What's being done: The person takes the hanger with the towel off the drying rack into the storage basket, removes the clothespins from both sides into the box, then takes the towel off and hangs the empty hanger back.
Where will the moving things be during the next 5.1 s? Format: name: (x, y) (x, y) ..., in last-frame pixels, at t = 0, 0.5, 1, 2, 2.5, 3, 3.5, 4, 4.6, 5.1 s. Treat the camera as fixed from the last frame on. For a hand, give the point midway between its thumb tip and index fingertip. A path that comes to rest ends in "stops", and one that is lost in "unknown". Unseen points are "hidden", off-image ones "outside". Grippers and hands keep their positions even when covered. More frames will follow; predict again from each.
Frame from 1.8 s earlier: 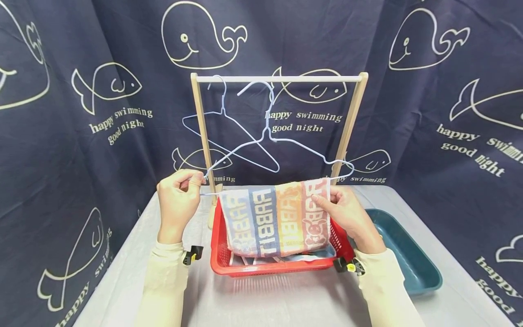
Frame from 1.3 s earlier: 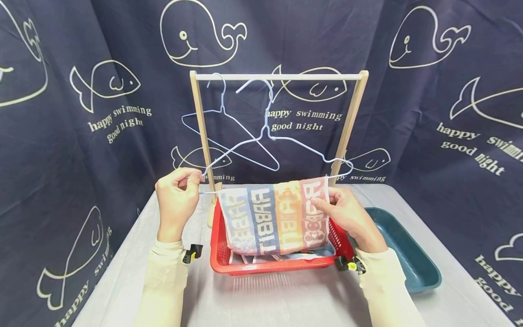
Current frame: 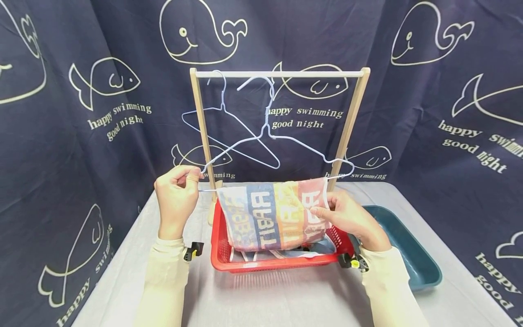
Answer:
right hand: (318, 213) (322, 222) (322, 227) (321, 232) (315, 207) (316, 199) (313, 195) (313, 196) (312, 206) (311, 213)

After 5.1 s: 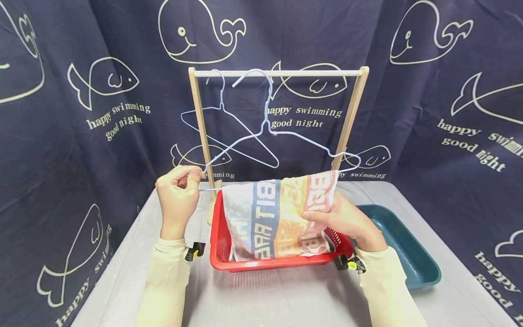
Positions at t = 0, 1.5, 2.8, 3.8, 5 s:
light blue wire hanger: (266, 131) (265, 130) (263, 125) (282, 143) (293, 148)
striped towel with lettering: (279, 217) (281, 216) (282, 238) stops
left hand: (204, 170) (204, 170) (205, 170) (218, 175) (227, 179)
right hand: (310, 212) (312, 227) (314, 199) (382, 169) (354, 177)

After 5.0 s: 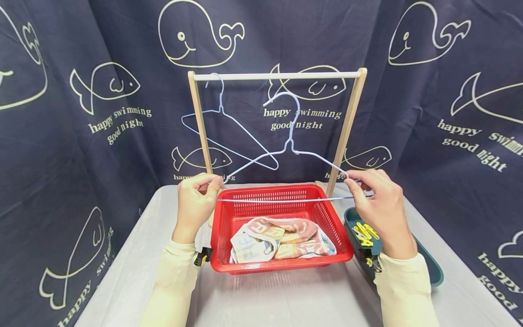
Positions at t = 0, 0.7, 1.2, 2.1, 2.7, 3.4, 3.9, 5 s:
light blue wire hanger: (291, 150) (292, 150) (295, 153) (313, 146) (332, 134) (351, 122) (348, 123) (332, 133)
left hand: (226, 181) (227, 182) (230, 180) (204, 163) (196, 162) (205, 149) (212, 152) (216, 158)
right hand: (353, 178) (354, 179) (359, 179) (378, 178) (396, 174) (409, 172) (405, 172) (391, 173)

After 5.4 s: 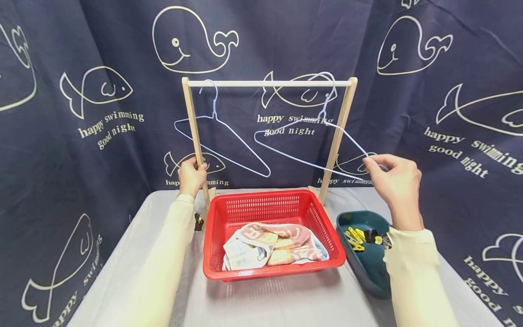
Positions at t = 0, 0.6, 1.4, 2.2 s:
light blue wire hanger: (321, 120) (311, 110) (308, 121) (306, 120)
right hand: (374, 158) (363, 143) (358, 155) (369, 153)

